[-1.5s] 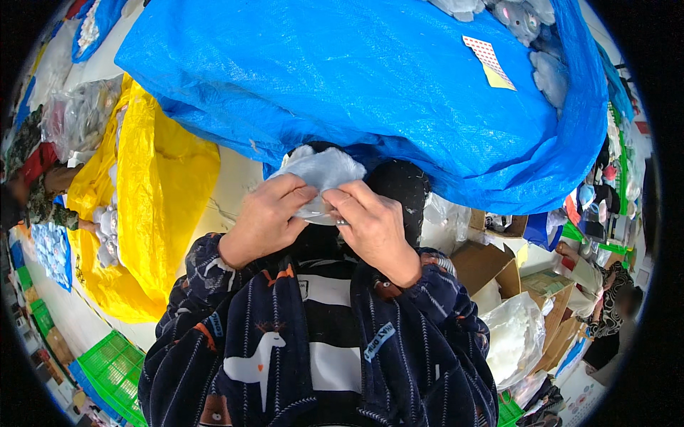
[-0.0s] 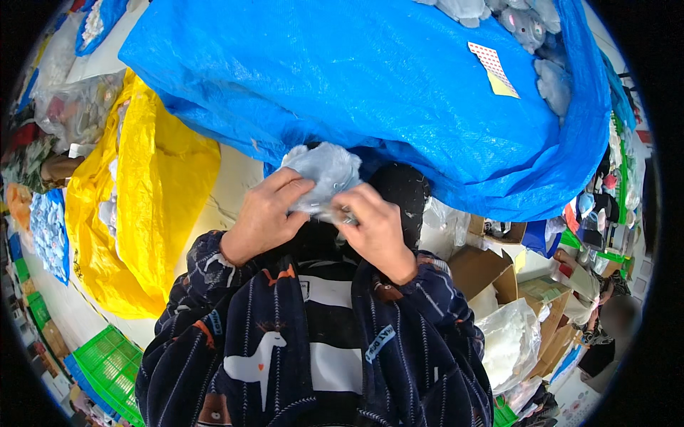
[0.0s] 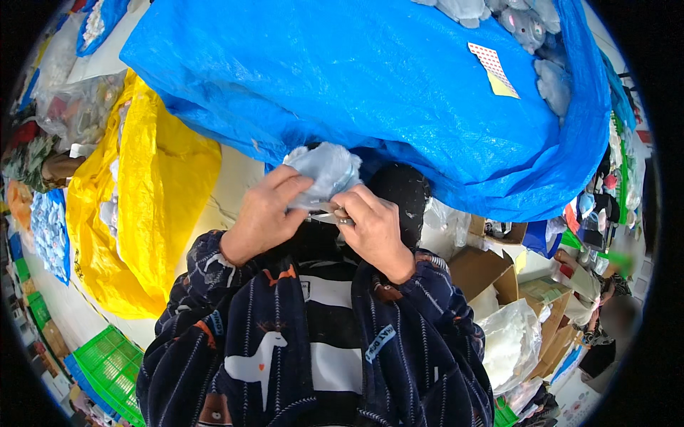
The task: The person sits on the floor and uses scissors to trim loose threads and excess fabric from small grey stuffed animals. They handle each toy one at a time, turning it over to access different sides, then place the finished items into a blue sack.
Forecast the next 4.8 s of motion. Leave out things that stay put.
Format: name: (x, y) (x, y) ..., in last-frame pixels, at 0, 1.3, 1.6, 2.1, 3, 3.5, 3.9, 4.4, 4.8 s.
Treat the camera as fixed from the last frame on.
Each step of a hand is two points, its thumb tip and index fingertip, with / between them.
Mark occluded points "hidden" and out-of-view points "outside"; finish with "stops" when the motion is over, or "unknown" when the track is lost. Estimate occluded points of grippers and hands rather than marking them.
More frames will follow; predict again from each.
grey plush toy: (465, 10) (465, 10) outside (351, 30) (341, 200) (338, 204) (336, 204) (337, 202) (339, 199)
small metal thread snips: (336, 217) hidden hidden (402, 149) (346, 212) (352, 213) (339, 208) (338, 207) (335, 220)
left hand: (299, 202)/(305, 179) (101, 199)/(110, 159) (222, 174)/(233, 165) (300, 133)/(324, 114) (326, 208)/(329, 205) (321, 209)/(332, 204) (316, 212)/(330, 202) (323, 217)/(334, 209) (325, 223)/(333, 214)
right hand: (334, 212)/(341, 199) (473, 35)/(483, 27) (468, 31)/(475, 23) (387, 141)/(381, 123) (333, 218)/(340, 192) (346, 219)/(354, 189) (342, 221)/(344, 194) (334, 216)/(337, 193) (332, 222)/(334, 202)

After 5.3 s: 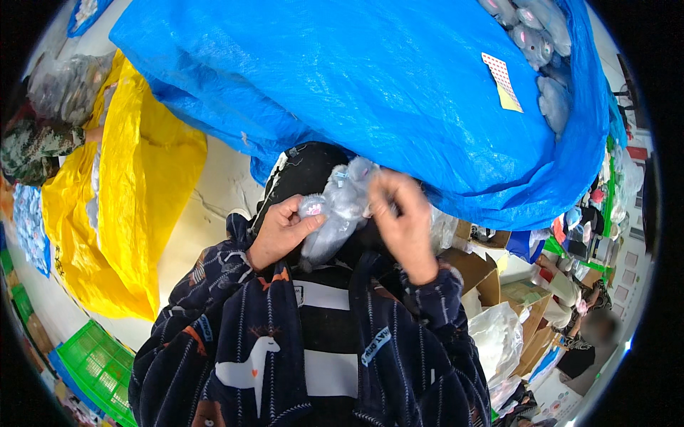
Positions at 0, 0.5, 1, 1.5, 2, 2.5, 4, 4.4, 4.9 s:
grey plush toy: (339, 208) (346, 215) (362, 208) (376, 215) (365, 227) (352, 225) (351, 229) (347, 230) (344, 232)
small metal thread snips: (391, 207) (348, 182) (381, 202) (380, 248) (365, 273) (337, 275) (347, 278) (369, 217) (361, 216)
left hand: (322, 221)/(321, 214) (342, 229)/(332, 204) (349, 232)/(351, 214) (352, 246)/(355, 235) (349, 220)/(357, 216) (324, 233)/(329, 232) (349, 209)/(338, 206) (340, 204)/(341, 202) (339, 206)/(338, 210)
right hand: (368, 198)/(376, 184) (360, 191)/(364, 181) (379, 203)/(387, 198) (381, 246)/(387, 236) (371, 267)/(370, 257) (351, 271)/(342, 258) (352, 275)/(350, 263) (365, 230)/(372, 207) (364, 227)/(370, 212)

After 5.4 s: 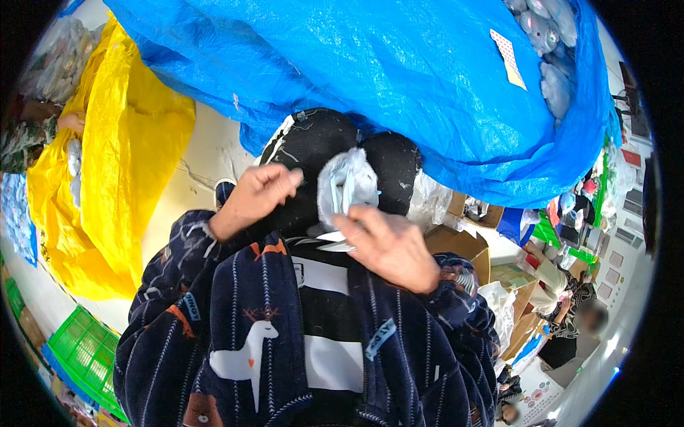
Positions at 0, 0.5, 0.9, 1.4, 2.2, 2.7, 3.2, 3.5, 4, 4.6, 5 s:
grey plush toy: (347, 189) (354, 188) (362, 182) (356, 193) (351, 190) (354, 192) (362, 215) (345, 214) (363, 206) (342, 203) (346, 197)
small metal thread snips: (338, 241) (337, 232) (357, 219) (373, 214) (374, 193) (364, 201) (383, 175) (408, 180) (385, 219) (400, 167) (433, 189)
left hand: (294, 183)/(293, 193) (334, 239)/(326, 218) (358, 217)/(345, 195) (350, 216)/(338, 202) (348, 199)/(342, 195) (345, 206)/(345, 200) (338, 245)/(332, 235) (309, 227)/(314, 213) (346, 230)/(360, 199) (315, 215)/(327, 202) (324, 182)/(329, 144)
right hand: (351, 239)/(345, 214) (355, 230)/(348, 219) (365, 218)/(366, 210) (368, 213)/(370, 202) (364, 196)/(366, 184) (375, 198)/(377, 188) (378, 181)/(379, 172) (390, 188)/(390, 189) (374, 223)/(379, 214) (385, 179)/(382, 182) (412, 186)/(403, 188)

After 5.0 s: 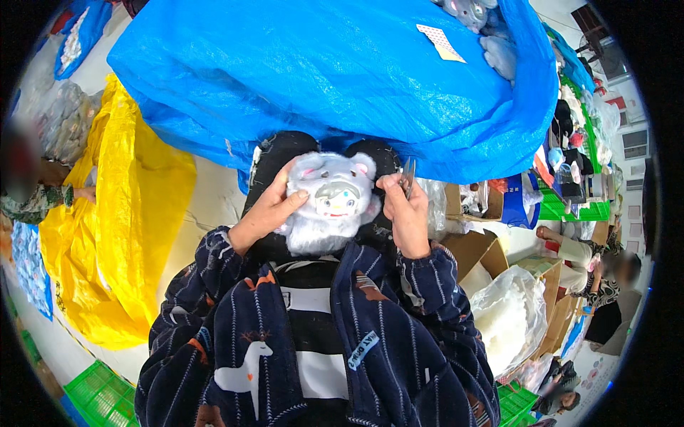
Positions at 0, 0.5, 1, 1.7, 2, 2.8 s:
small metal thread snips: (407, 178) (383, 184) (361, 186) (362, 184) (363, 184) (375, 173)
left hand: (307, 193)/(308, 162) (306, 158)/(315, 158) (308, 158)/(317, 161) (313, 161)/(323, 163) (311, 162)/(321, 164) (315, 166)/(317, 166)
right hand: (387, 179)/(380, 185) (363, 188)/(362, 192) (362, 198)/(365, 174) (366, 196)/(364, 171) (363, 196)/(361, 171) (367, 180)/(358, 156)

